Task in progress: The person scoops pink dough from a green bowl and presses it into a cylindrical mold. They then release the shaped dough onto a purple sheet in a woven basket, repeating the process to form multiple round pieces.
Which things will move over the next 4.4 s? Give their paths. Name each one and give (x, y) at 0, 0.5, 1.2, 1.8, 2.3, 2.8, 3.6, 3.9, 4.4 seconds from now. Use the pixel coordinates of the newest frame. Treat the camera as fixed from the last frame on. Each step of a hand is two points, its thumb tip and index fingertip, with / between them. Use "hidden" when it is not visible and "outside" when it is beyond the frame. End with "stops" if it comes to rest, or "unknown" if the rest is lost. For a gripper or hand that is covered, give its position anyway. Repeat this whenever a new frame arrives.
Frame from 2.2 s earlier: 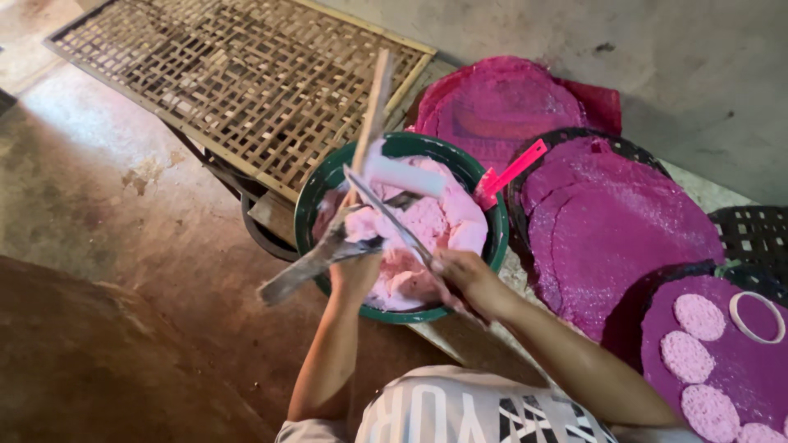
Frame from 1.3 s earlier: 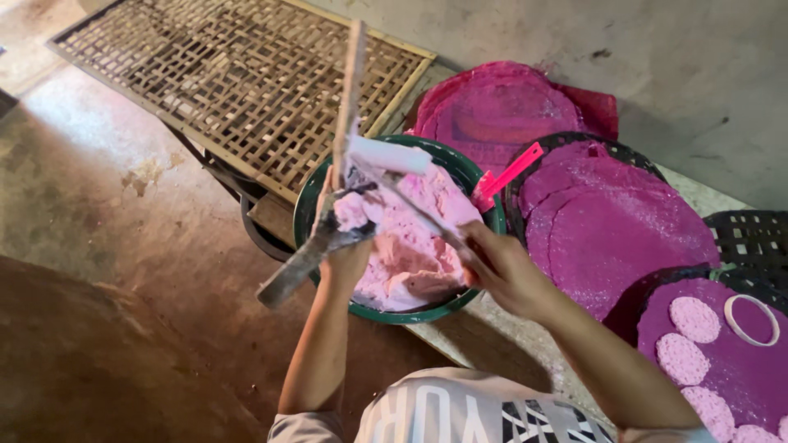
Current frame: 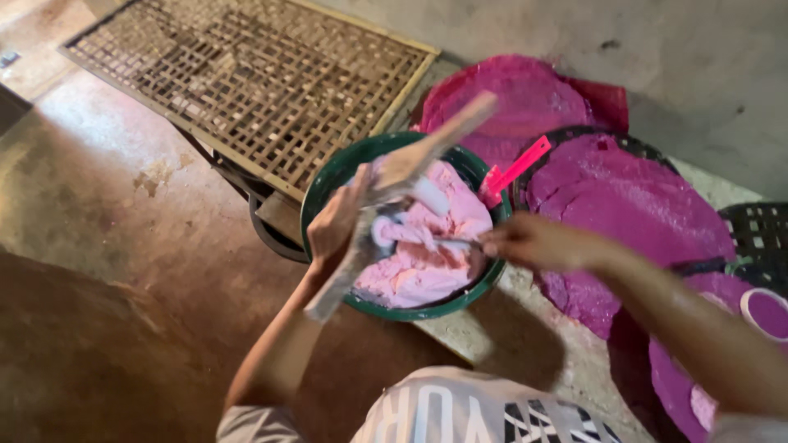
wooden dough press with brass nozzle: (384, 209) (357, 230) (292, 195) (604, 350) outside outside outside outside outside
long wooden spatula: (465, 242) (514, 245) (423, 201) (385, 197) stops
white plastic ring: (766, 313) (766, 313) (766, 313) (766, 313) (766, 313) (766, 313) (766, 313) (684, 345) (694, 346)
black woven basket with purple sheet and dough rounds: (726, 351) (726, 351) (726, 351) (726, 351) (726, 351) (700, 360) (750, 375) stops
left hand: (386, 211)/(356, 168) (382, 242)/(374, 222) (318, 234)/(322, 226) (572, 359)/(575, 339) outside/(787, 436) (681, 264)/(673, 259) (685, 364)/(694, 329) (694, 366)/(701, 364) (748, 252)/outside
right hand: (477, 255)/(462, 263) (491, 266)/(478, 244) (448, 223)/(435, 161) (729, 394)/(735, 344) outside outside outside outside outside

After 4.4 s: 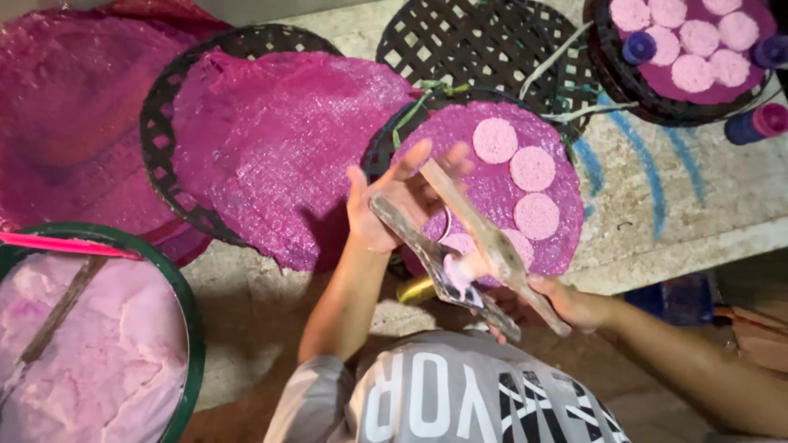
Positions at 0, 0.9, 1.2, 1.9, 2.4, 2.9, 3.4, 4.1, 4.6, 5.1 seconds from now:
wooden dough press with brass nozzle: (474, 258) (437, 195) (418, 190) (437, 190) (485, 205) (571, 233) (634, 239) (537, 204) (525, 200) (513, 196)
white plastic ring: (435, 225) (435, 225) (435, 225) (435, 225) (435, 225) (426, 229) (497, 208) (504, 220) stops
left hand: (354, 171)/(423, 145) (336, 150)/(351, 145) (311, 129)/(329, 132) (328, 129)/(347, 125) (412, 231)/(398, 174) (427, 260)/(408, 193) (492, 232)/(493, 165) (433, 119)/(468, 135) (433, 129)/(451, 148) (419, 117)/(440, 138)
right hand: (534, 267)/(491, 294) (476, 207)/(507, 249) (458, 204)/(469, 232) (473, 197)/(481, 234) (542, 256)/(493, 246) (611, 294)/(550, 256) (668, 305)/(597, 265) (583, 212)/(580, 265) (564, 211)/(571, 247) (550, 209)/(551, 239)

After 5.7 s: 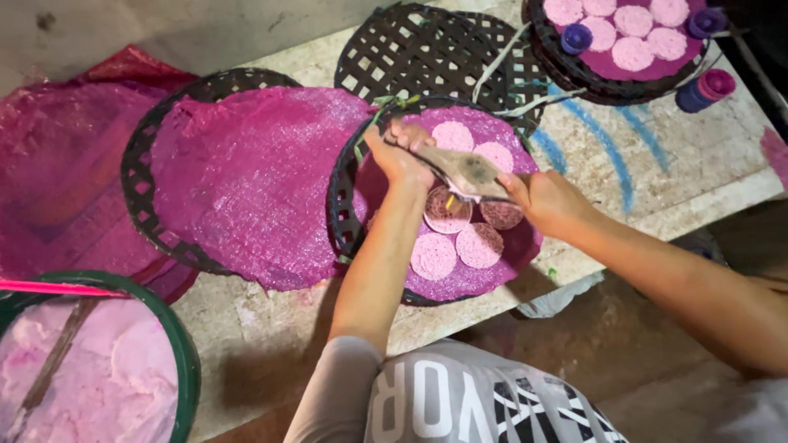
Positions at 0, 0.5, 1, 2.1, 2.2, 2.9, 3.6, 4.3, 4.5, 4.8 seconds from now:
wooden dough press with brass nozzle: (468, 174) (478, 174) (568, 205) (480, 302) (455, 354) outside outside outside outside outside
long wooden spatula: (52, 364) (52, 364) (52, 364) (52, 364) (52, 364) (52, 364) (14, 390) (18, 379) (27, 402) (22, 394)
white plastic ring: (447, 210) (447, 210) (454, 207) (390, 165) stops
left hand: (366, 122)/(392, 136) (420, 181)/(434, 179) (434, 235)/(445, 204) (503, 342)/(524, 265) (492, 398)/(515, 319) outside outside outside outside outside
right hand: (498, 179)/(509, 203) (523, 189)/(523, 219) (593, 242)/(547, 248) (537, 325)/(541, 284) (520, 368)/(521, 314) outside outside outside outside outside

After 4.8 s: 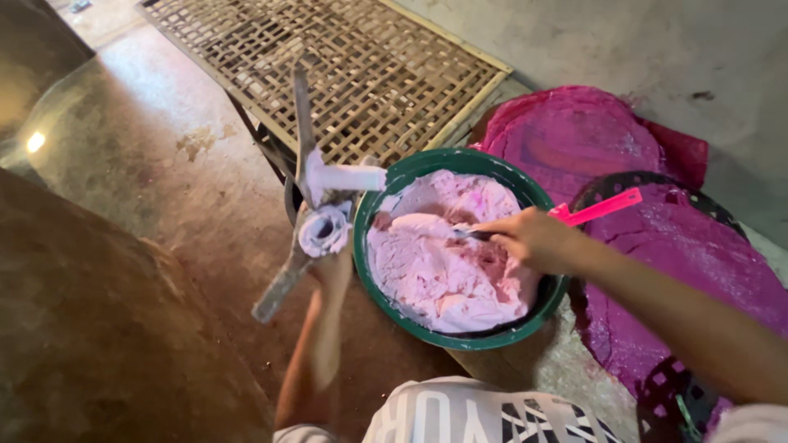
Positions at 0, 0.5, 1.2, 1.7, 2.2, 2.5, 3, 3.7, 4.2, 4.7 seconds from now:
wooden dough press with brass nozzle: (318, 207) (448, 229) (456, 251) (462, 250) (448, 223) (415, 231) (438, 255) (402, 198) (388, 184) (346, 188)
long wooden spatula: (483, 234) (555, 214) (531, 278) (538, 286) (553, 252) (582, 271) (521, 268) (476, 246) (476, 249) (458, 266)
left hand: (343, 231)/(339, 226) (447, 244)/(442, 201) (464, 273)/(470, 236) (460, 270)/(463, 221) (452, 243)/(451, 207) (438, 249)/(420, 204) (451, 265)/(455, 244) (419, 222)/(403, 185) (414, 214)/(390, 173) (375, 233)/(373, 221)
right hand: (498, 243)/(477, 231) (533, 241)/(517, 226) (512, 293)/(509, 275) (513, 296)/(513, 283) (531, 275)/(530, 266) (566, 287)/(559, 280) (499, 284)/(497, 270) (507, 284)/(485, 257) (497, 280)/(482, 244) (499, 269)/(499, 230)

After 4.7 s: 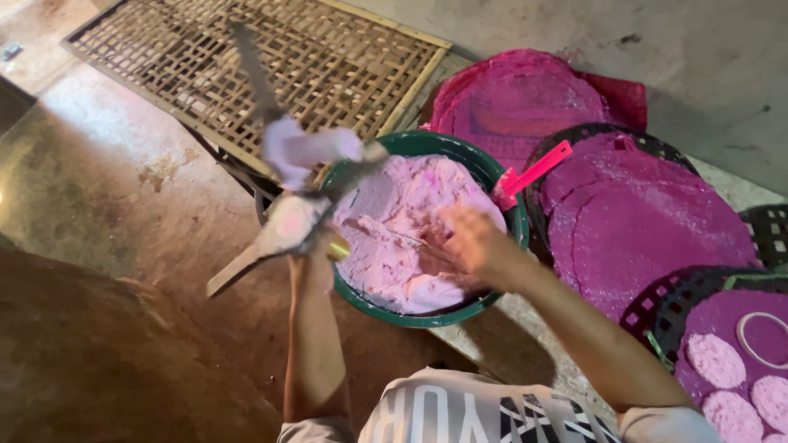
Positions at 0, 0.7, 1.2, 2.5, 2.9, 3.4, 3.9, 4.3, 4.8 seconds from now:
wooden dough press with brass nozzle: (293, 191) (592, 334) outside outside outside outside outside outside outside
long wooden spatula: (425, 250) (401, 254) stops
white plastic ring: (763, 340) (763, 340) (763, 340) (763, 340) (756, 360) (746, 358) stops
black woven basket with purple sheet and dough rounds: (726, 359) (726, 359) (726, 359) outside (765, 399) stops
left hand: (330, 230)/(327, 220) (547, 381)/(558, 351) outside (709, 391)/(712, 323) (734, 382)/(756, 316) outside (782, 247)/outside (727, 227)/(742, 234) (763, 228)/(781, 237)
right hand: (454, 246)/(449, 207) (749, 336)/(689, 246) outside outside outside outside outside outside outside

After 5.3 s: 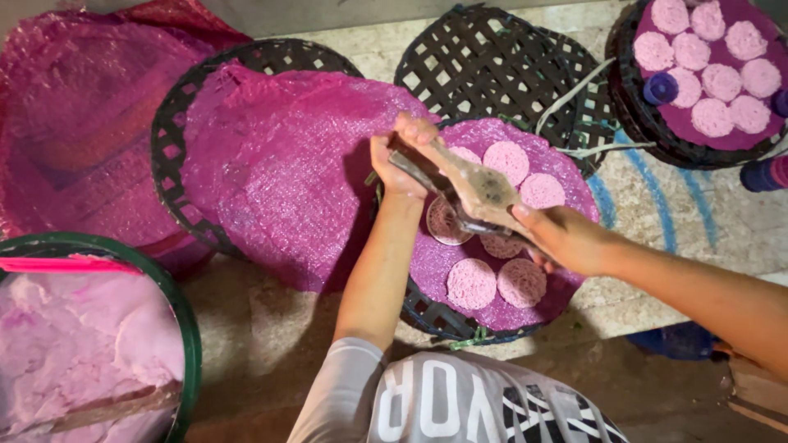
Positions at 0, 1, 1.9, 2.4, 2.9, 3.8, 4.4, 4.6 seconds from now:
wooden dough press with brass nozzle: (477, 193) (568, 231) (613, 294) (452, 273) (435, 277) (436, 256) (443, 257) (467, 239)
white plastic ring: (451, 219) (455, 225) (430, 277) (423, 284) stops
left hand: (380, 131)/(397, 126) (454, 262)/(446, 188) (435, 307)/(409, 240) (323, 223)/(363, 230) (328, 234)/(348, 244) (328, 208)/(352, 224) (351, 230)/(400, 229) (380, 274)/(392, 253)
right hand: (514, 208)/(513, 246) (614, 301)/(550, 274) (643, 367)/(577, 336) (502, 272)/(515, 314) (475, 281)/(500, 301) (479, 268)/(492, 282) (492, 270)/(497, 287) (514, 266)/(506, 284)

